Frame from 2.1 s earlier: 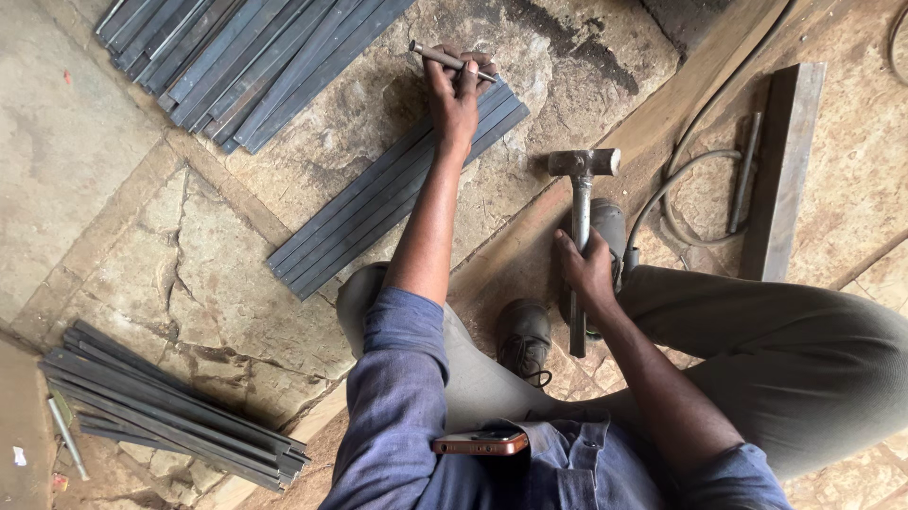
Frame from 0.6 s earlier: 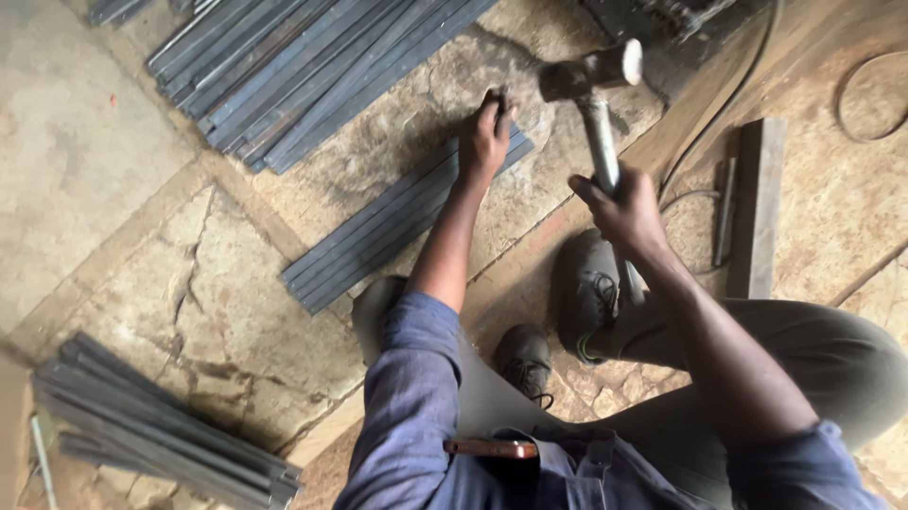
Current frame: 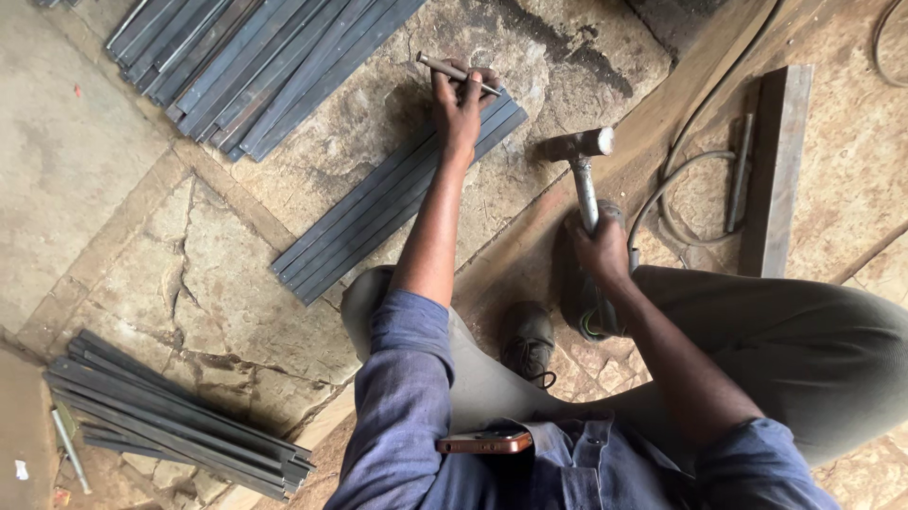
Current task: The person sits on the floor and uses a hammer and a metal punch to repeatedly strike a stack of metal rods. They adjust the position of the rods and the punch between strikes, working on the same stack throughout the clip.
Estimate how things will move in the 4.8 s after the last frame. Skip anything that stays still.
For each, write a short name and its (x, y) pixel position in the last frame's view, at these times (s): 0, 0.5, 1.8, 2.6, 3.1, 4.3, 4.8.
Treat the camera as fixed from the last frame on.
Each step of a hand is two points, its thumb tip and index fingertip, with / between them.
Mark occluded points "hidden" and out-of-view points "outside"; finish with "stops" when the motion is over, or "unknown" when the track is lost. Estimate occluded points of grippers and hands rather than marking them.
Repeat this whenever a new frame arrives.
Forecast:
steel-handled hammer: (586, 195) (586, 198) (596, 183) (606, 131) (597, 171) (598, 170) (601, 165)
metal punch: (457, 74) (459, 73) (493, 82) (490, 85) (454, 72) (463, 79) (495, 73)
left hand: (472, 73)/(464, 63) (476, 76)/(469, 66) (500, 84)/(499, 77) (494, 80)/(500, 82) (470, 71)/(464, 60) (479, 81)/(471, 68) (506, 81)/(503, 77)
right hand: (570, 223)/(582, 222) (571, 221)/(583, 220) (577, 210)/(580, 220) (581, 177)/(601, 184) (583, 194)/(604, 200) (587, 195)/(602, 200) (582, 197)/(592, 210)

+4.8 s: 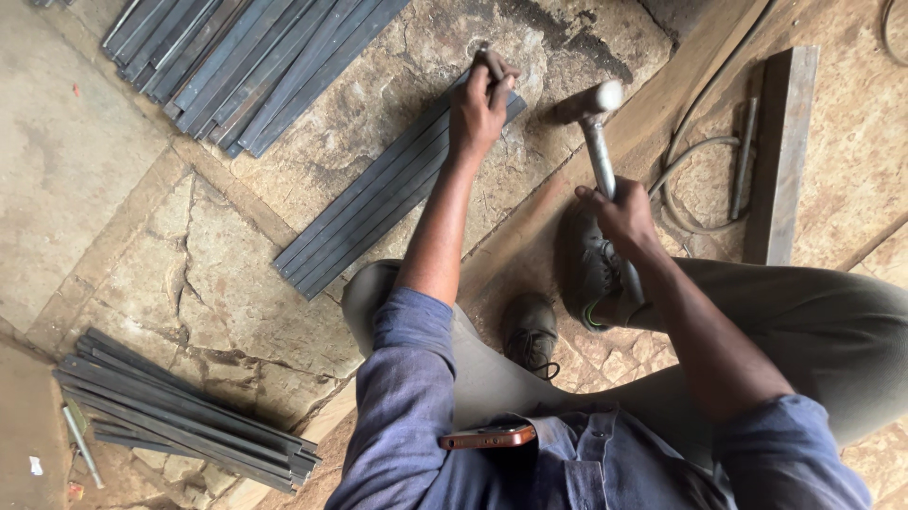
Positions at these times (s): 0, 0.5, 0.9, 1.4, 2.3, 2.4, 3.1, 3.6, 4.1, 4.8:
steel-handled hammer: (602, 162) (799, 71) (611, 129) (613, 153) (614, 155) (615, 155) (689, 122) (597, 119) (573, 223) (547, 232)
metal punch: (494, 68) (510, 82) (481, 73) (468, 79) (477, 80) (479, 80) (522, 91) (521, 99) (395, 76) (384, 221)
left hand: (505, 76)/(502, 72) (515, 81)/(519, 74) (499, 73)/(499, 71) (486, 80)/(479, 72) (495, 83)/(490, 75) (496, 84)/(492, 75) (530, 86)/(530, 85) (527, 91)/(531, 92) (417, 71)/(414, 64) (401, 213)/(398, 229)
right hand: (582, 195)/(592, 207) (721, 75)/(709, 87) (588, 170)/(607, 178) (601, 188)/(615, 194) (601, 192)/(616, 198) (601, 192)/(616, 199) (663, 153)/(646, 176) (590, 169)/(608, 164) (558, 245)/(561, 249) (533, 254)/(544, 255)

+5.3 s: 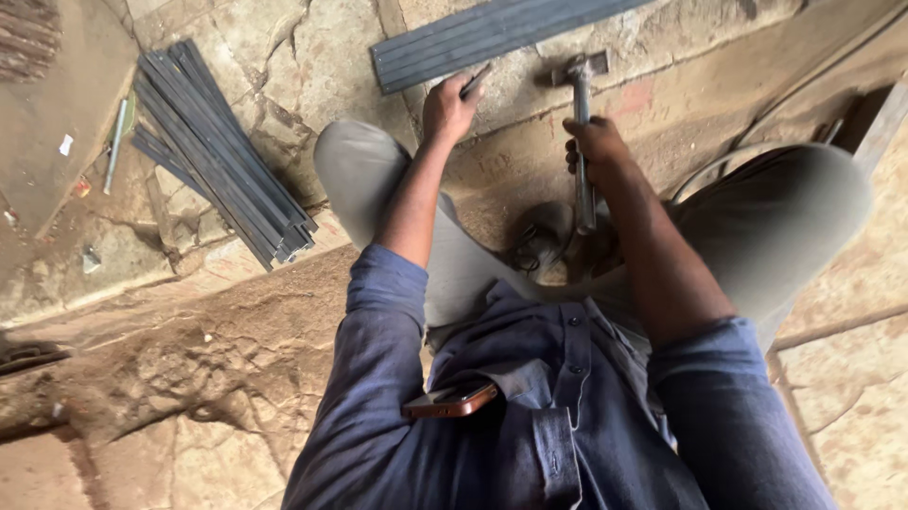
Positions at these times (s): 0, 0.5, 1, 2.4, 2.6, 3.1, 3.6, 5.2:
steel-handled hammer: (582, 116) (572, 133) (567, 119) (575, 115) (576, 114) (578, 118) (536, 120) (522, 134)
metal punch: (475, 81) (472, 87) (490, 12) (424, 60) (425, 58) (383, 95) (387, 48) hidden
set of five blue-grey metal rods: (514, 24) (514, 24) (522, 10) (450, 53) (451, 52) (434, 65) stops
left hand: (484, 88)/(473, 80) (487, 94)/(472, 79) (510, 60)/outside (444, 97)/(416, 35) (446, 94)/(417, 32) (382, 70)/(386, 70) (393, 41)/(381, 43) unknown
right hand: (567, 121)/(571, 128) (559, 130)/(559, 138) (547, 122)/(550, 125) (554, 124)/(562, 123) (554, 124)/(563, 122) (555, 123)/(564, 118) (529, 126)/(527, 132) (521, 259)/(466, 252)

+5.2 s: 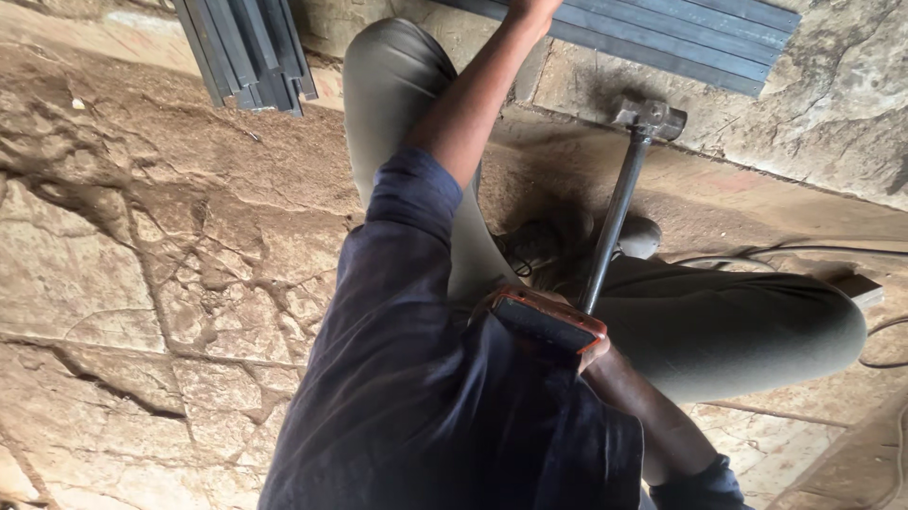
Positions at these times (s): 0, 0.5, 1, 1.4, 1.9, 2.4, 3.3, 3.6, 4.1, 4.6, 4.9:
steel-handled hammer: (626, 184) (626, 184) (626, 184) (625, 175) (624, 177) (623, 179) (623, 181) (623, 181) (620, 182) (623, 183) (684, 162)
right hand: (566, 353)/(506, 290) (563, 360)/(496, 319) (625, 168)/(655, 138) (611, 168)/(650, 135) (610, 171)/(654, 134) (611, 171)/(657, 137) (612, 172)/(659, 137) (612, 172)/(656, 139) (611, 171)/(654, 141) (635, 171)/(603, 186) (699, 163)/(661, 174)

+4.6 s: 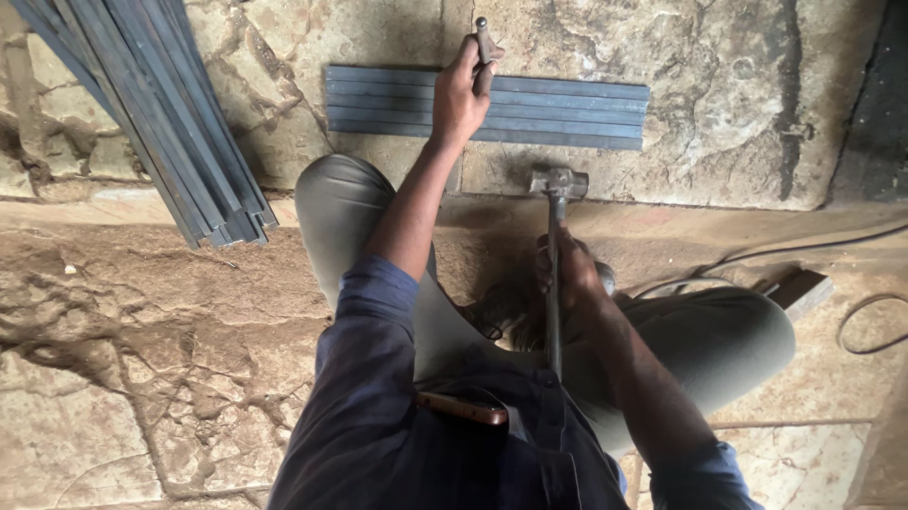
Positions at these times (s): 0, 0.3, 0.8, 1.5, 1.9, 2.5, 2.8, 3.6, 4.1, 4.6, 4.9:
steel-handled hammer: (556, 238) (593, 215) (651, 77) (544, 211) (541, 213) (542, 214) (576, 188) (566, 183) (543, 208) stops
metal punch: (484, 47) (501, 59) (526, 63) (451, 48) (451, 49) (458, 49) (472, 52) (469, 65) (449, 57) stops
left hand: (492, 62)/(492, 45) (504, 64)/(508, 47) (522, 68)/(525, 47) (467, 52)/(461, 44) (467, 55)/(461, 44) (473, 56)/(468, 43) (484, 60)/(479, 40) (487, 64)/(485, 62) (466, 61)/(459, 53) stops
right hand: (563, 226)/(541, 244) (605, 214)/(579, 228) (598, 109)/(604, 126) (528, 216)/(532, 236) (524, 221)/(530, 238) (525, 218)/(529, 238) (568, 199)/(557, 215) (542, 211)/(551, 227) (526, 227)/(529, 243) (521, 227)/(529, 245) (539, 216)/(526, 241)

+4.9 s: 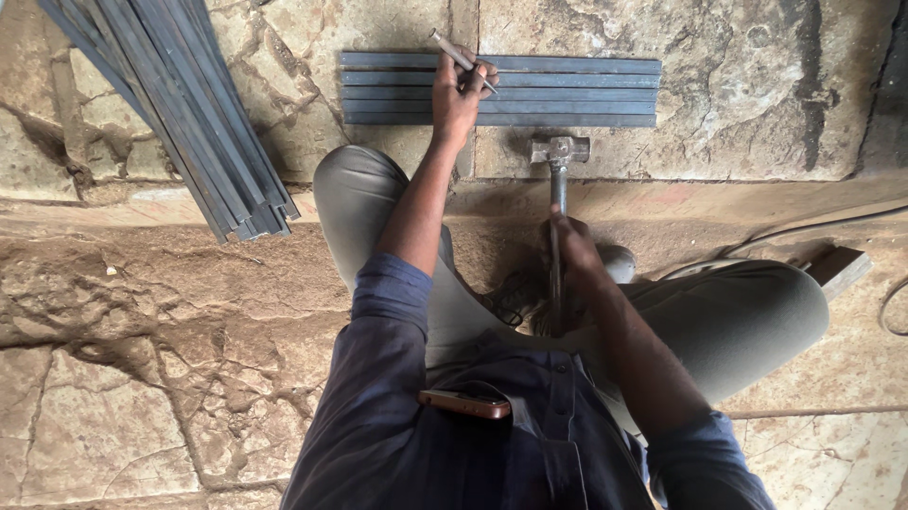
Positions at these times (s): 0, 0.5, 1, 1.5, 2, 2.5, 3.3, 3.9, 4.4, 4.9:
steel-handled hammer: (558, 204) (631, 164) (564, 102) (568, 205) (555, 206) (558, 206) (559, 209) (828, 213) (583, 170) (569, 207)
metal punch: (464, 62) (481, 59) (502, 79) (450, 70) (452, 80) (456, 79) (466, 81) (503, 102) (496, 111) (459, 88)
left hand: (481, 67)/(474, 58) (496, 68)/(491, 60) (506, 81)/(510, 72) (471, 79)/(464, 72) (469, 82)/(464, 77) (473, 83)/(469, 77) (481, 88)/(479, 79) (510, 105)/(513, 96) (506, 110)/(508, 102) (478, 93)/(471, 86)
right hand: (556, 209)/(545, 235) (628, 186)/(610, 197) (559, 138)/(578, 143) (555, 213)/(556, 237) (530, 226)/(542, 236) (530, 225)/(541, 236) (533, 225)/(545, 236) (733, 206)/(700, 207) (555, 190)/(566, 210) (551, 214)/(551, 234)

